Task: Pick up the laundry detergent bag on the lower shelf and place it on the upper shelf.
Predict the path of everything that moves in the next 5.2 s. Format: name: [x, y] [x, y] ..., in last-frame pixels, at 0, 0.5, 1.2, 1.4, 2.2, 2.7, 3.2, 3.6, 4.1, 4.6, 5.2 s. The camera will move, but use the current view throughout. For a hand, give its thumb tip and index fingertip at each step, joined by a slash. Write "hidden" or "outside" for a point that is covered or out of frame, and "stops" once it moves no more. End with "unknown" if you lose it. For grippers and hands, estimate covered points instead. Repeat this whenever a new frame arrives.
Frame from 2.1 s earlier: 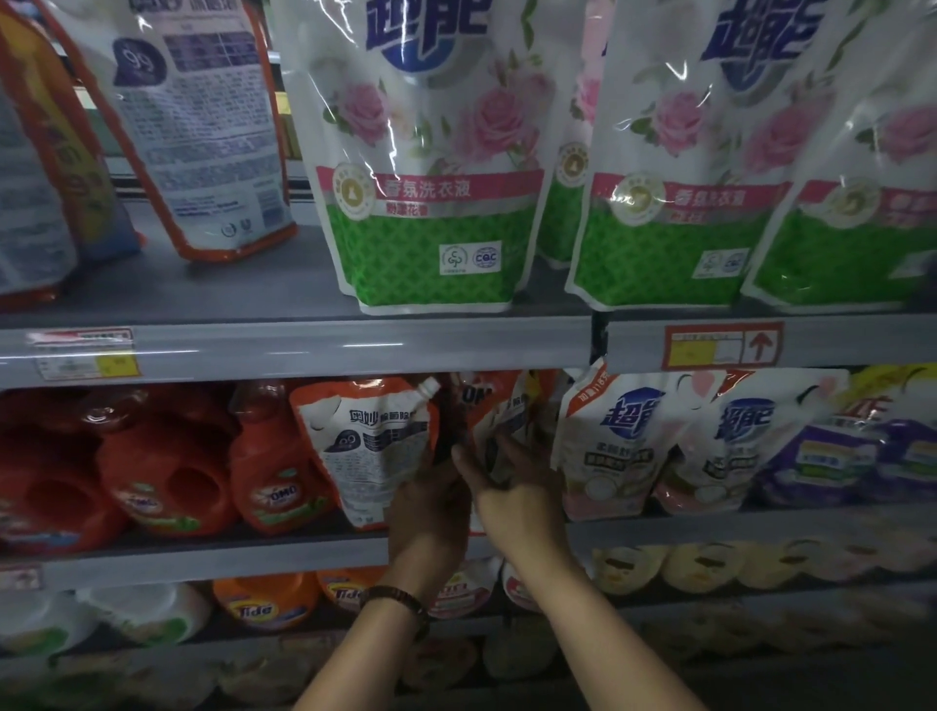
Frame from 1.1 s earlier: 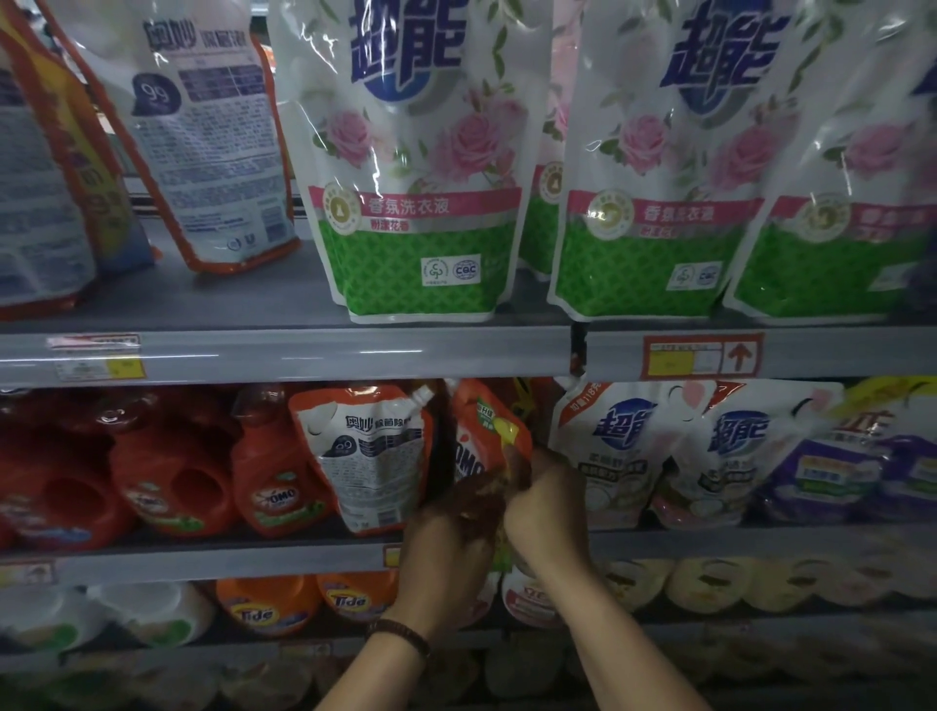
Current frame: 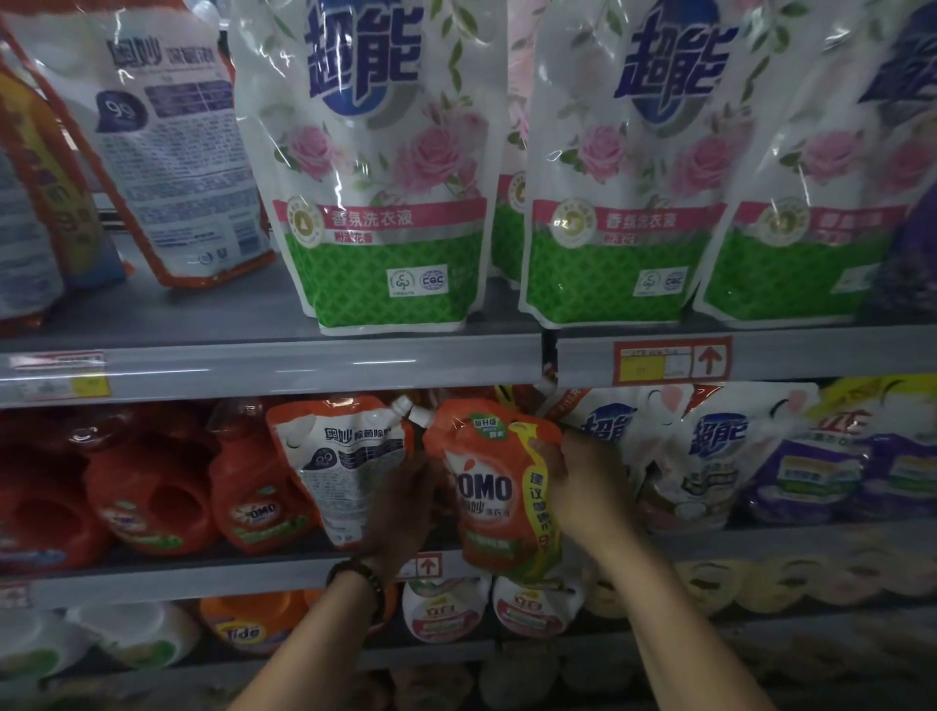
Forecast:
small orange and white OMO detergent pouch: [495, 487] [480, 466] [481, 474] [484, 476] [487, 470] stops
left hand: [437, 465]/[450, 481] [416, 459]/[431, 466] [431, 471]/[436, 474] [425, 472]/[432, 475] [419, 484]/[431, 474] [343, 495]/[344, 494] [298, 493]/[289, 466] [302, 493]/[301, 477] [288, 494]/[295, 483] [298, 484]/[310, 482] [310, 499]/[323, 474]
right hand: [537, 437]/[532, 467] [534, 416]/[541, 447] [523, 428]/[520, 442] [525, 428]/[524, 444] [530, 439]/[539, 432] [448, 480]/[463, 477] [344, 515]/[346, 500] [317, 518]/[337, 479] [305, 520]/[338, 465] [295, 511]/[343, 457] [285, 466]/[320, 479]

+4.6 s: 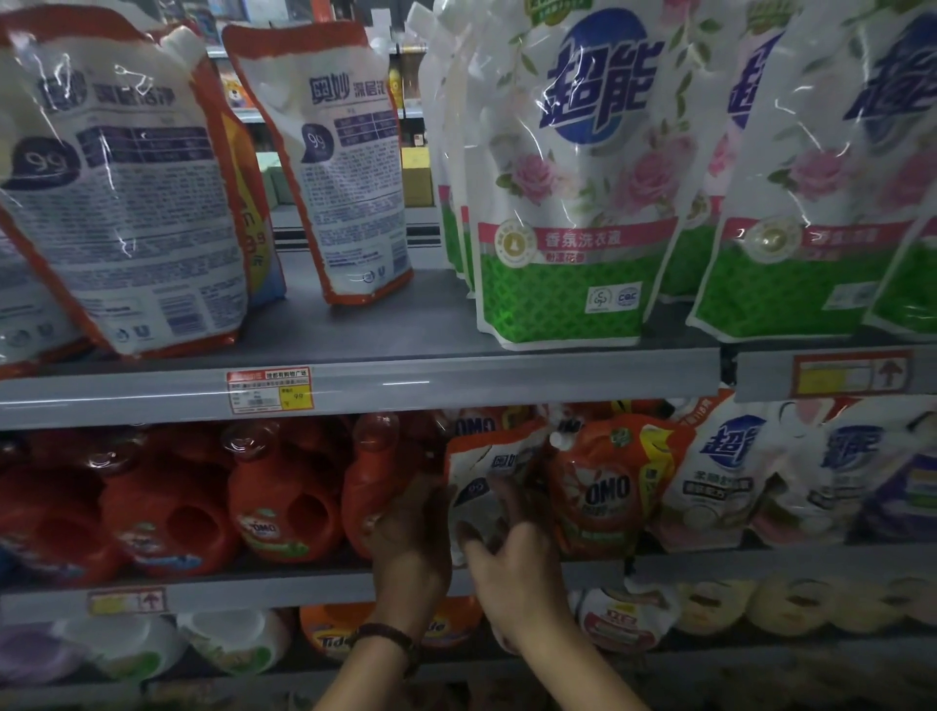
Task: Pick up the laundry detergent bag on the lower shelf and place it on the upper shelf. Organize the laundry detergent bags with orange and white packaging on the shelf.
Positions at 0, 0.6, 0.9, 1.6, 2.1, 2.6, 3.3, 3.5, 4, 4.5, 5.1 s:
small orange and white OMO detergent pouch: [492, 490] [497, 475] [491, 473] [496, 509] [508, 507] [490, 482] [487, 493] [491, 496] [497, 496] [483, 465] [483, 465]
left hand: [442, 495]/[454, 492] [465, 510]/[482, 485] [493, 532]/[505, 501] [450, 465]/[455, 443] [449, 455]/[454, 450] [421, 446]/[427, 436] [427, 468]/[438, 456] [431, 477]/[437, 460] [438, 488]/[439, 464] [431, 500]/[451, 508] [323, 359]/[338, 379]
right hand: [455, 521]/[486, 469] [449, 477]/[476, 490] [497, 498]/[496, 462] [521, 466]/[520, 451] [537, 459]/[543, 439] [532, 423]/[532, 413] [548, 440]/[535, 450] [547, 434]/[532, 449] [543, 439]/[534, 426] [523, 464]/[524, 456] [390, 352]/[390, 356]

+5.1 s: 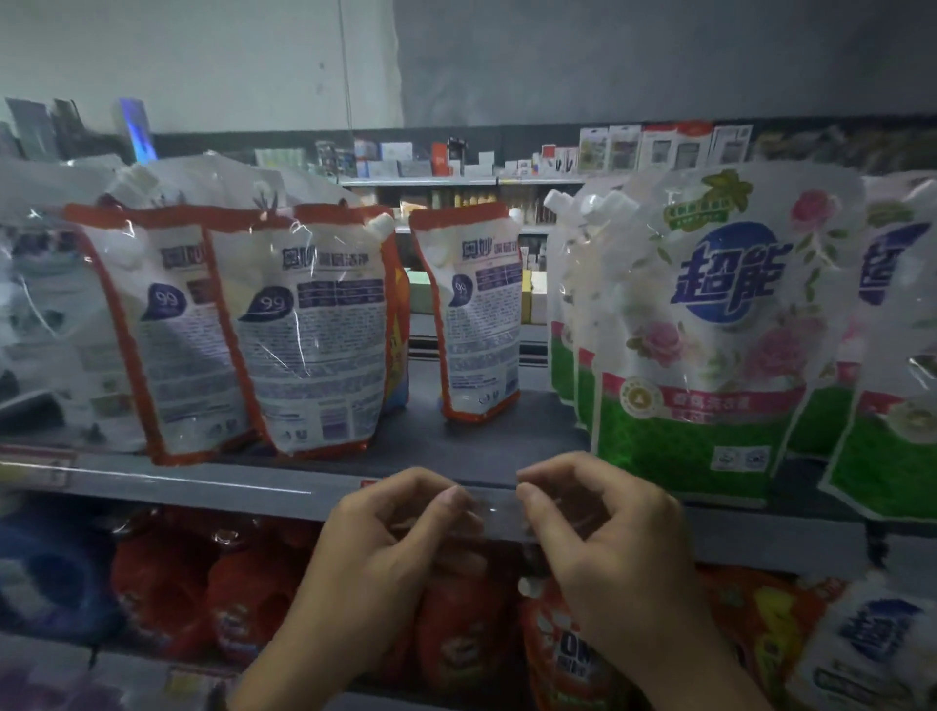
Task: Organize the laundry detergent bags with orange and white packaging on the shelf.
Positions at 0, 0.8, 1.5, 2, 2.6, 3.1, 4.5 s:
left hand: [463, 492]/[472, 511] [458, 373]/[432, 308] [443, 398]/[455, 315] [474, 405]/[486, 340] [443, 284]/[502, 323] [443, 302]/[486, 326] [471, 343]/[461, 326]
right hand: [520, 491]/[523, 497] [465, 346]/[498, 324] [438, 334]/[500, 305] [465, 320]/[489, 319] [485, 319]/[488, 321] [408, 355]/[494, 315] [459, 365]/[501, 321]

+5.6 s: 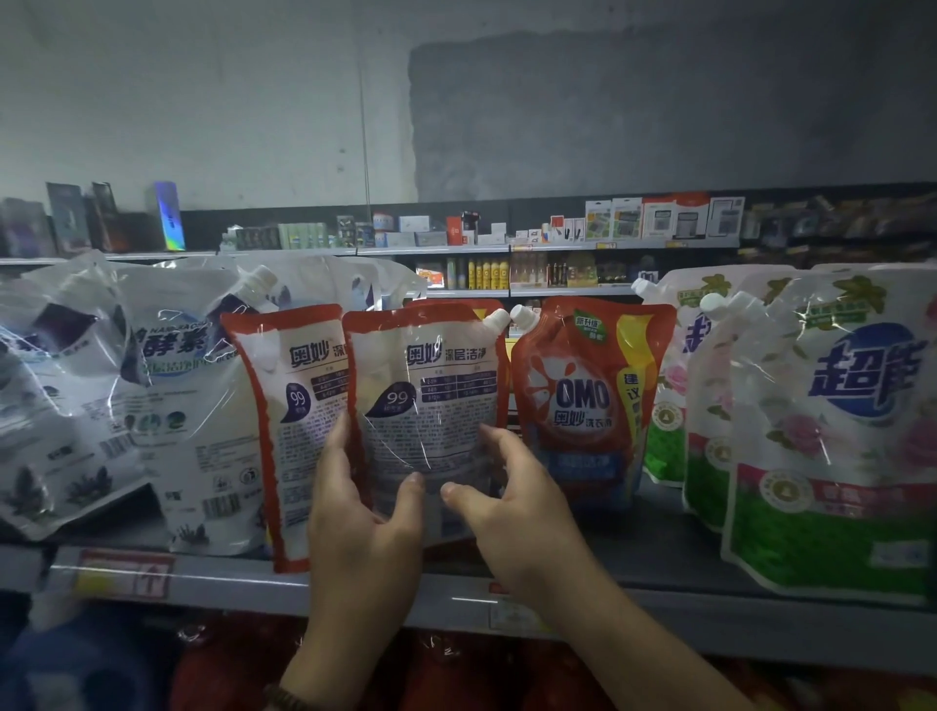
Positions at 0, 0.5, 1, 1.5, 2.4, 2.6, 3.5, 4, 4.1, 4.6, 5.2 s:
large orange and white OMO detergent pouch: [586, 403] [586, 403] [586, 403] [586, 403] [586, 403] [586, 403] [586, 403] [586, 403] [586, 403] [586, 403] [618, 311]
large orange and white OMO detergent pouch: [427, 422] [437, 434] [450, 429] [483, 425] [523, 441] [527, 440] [587, 440] [607, 445] [610, 445] [610, 449] [617, 449]
left hand: [417, 471]/[359, 401] [389, 417]/[395, 414] [398, 406]/[410, 420] [478, 411]/[491, 415] [504, 450]/[475, 412] [515, 482]/[485, 417] [600, 529]/[564, 440] [621, 544]/[581, 447] [621, 545]/[584, 447] [606, 477]/[583, 454] [549, 307]/[546, 284]
right hand: [447, 476]/[474, 413] [441, 481]/[476, 410] [448, 454]/[476, 400] [481, 416]/[476, 398] [538, 410]/[548, 398] [554, 403]/[547, 399] [665, 398]/[668, 423] [684, 400]/[698, 415] [684, 400]/[696, 409] [728, 347]/[710, 335] [611, 299]/[608, 290]

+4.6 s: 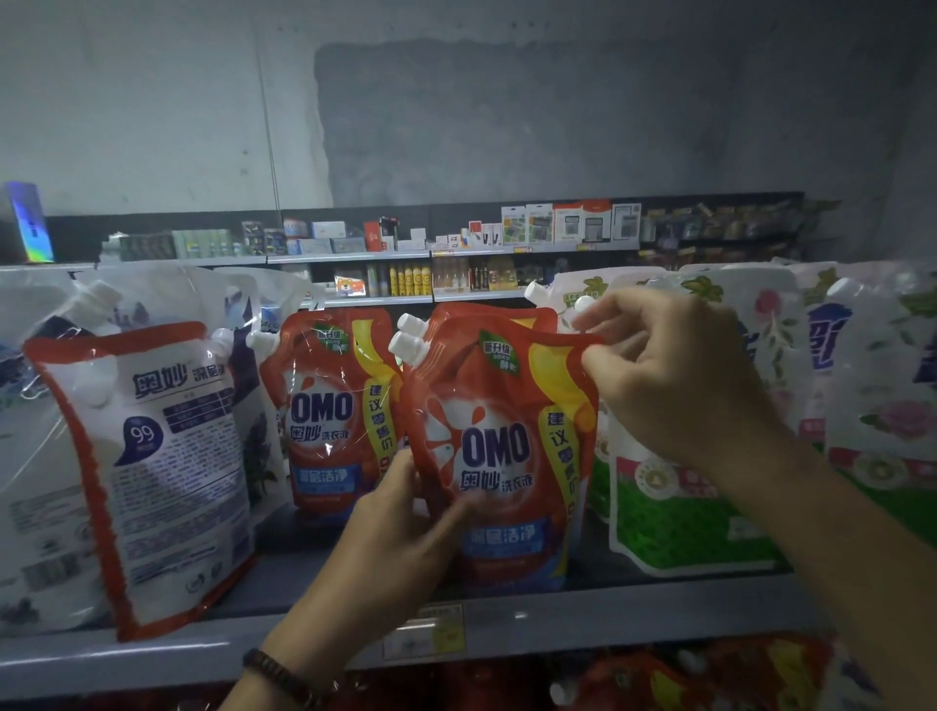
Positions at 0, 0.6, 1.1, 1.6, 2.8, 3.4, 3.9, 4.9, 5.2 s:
large orange and white OMO detergent pouch: [505, 315] [501, 314] [487, 313] [488, 312] [437, 463] stops
large orange and white OMO detergent pouch: [158, 476] [158, 476] [158, 476] [158, 476] [158, 476] [158, 476] [126, 474] [190, 458] [236, 464]
left hand: [486, 485]/[469, 462] [432, 313]/[430, 290] [432, 342]/[449, 333] [439, 341]/[463, 337] [395, 285]/[397, 282] [90, 325]/[85, 313] [112, 519]/[49, 420] [245, 522]/[220, 419] [160, 445]/[181, 394]
right hand: [592, 346]/[576, 335] [493, 303]/[492, 294] [497, 333]/[496, 336] [510, 327]/[512, 327] [450, 247]/[461, 260] [260, 292]/[281, 311] [117, 464]/[162, 430] [171, 369]/[190, 387] [235, 365]/[240, 384]

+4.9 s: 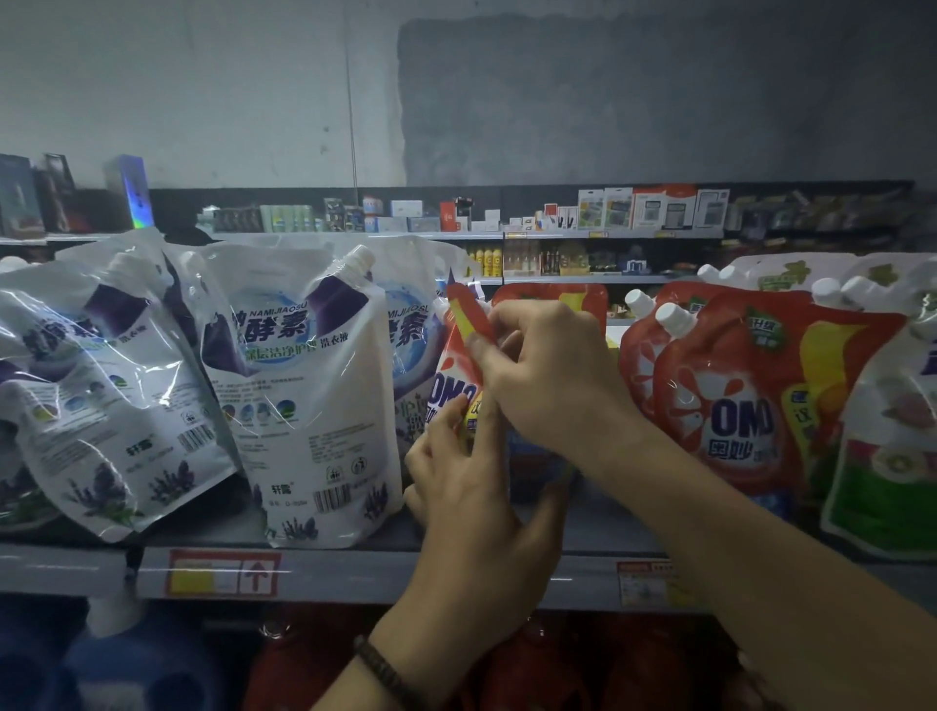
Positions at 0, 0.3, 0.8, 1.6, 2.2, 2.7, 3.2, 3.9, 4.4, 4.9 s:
large orange and white OMO detergent pouch: [468, 410] [488, 420] [504, 417] [536, 417] [550, 425] stops
left hand: [568, 468]/[521, 376] [459, 396]/[449, 353] [524, 478]/[473, 409] [554, 483]/[508, 395] [580, 498]/[525, 401] [471, 374]/[519, 396] [468, 263]/[481, 285] [503, 315]/[506, 306] [514, 306]/[520, 304] [515, 275]/[506, 307]
right hand: [470, 329]/[479, 347] [509, 329]/[515, 347] [554, 336]/[554, 332] [606, 308]/[596, 300] [623, 308]/[607, 299] [635, 285]/[624, 294] [568, 270]/[569, 269] [560, 296]/[561, 287] [574, 296]/[569, 289] [582, 275]/[583, 280]

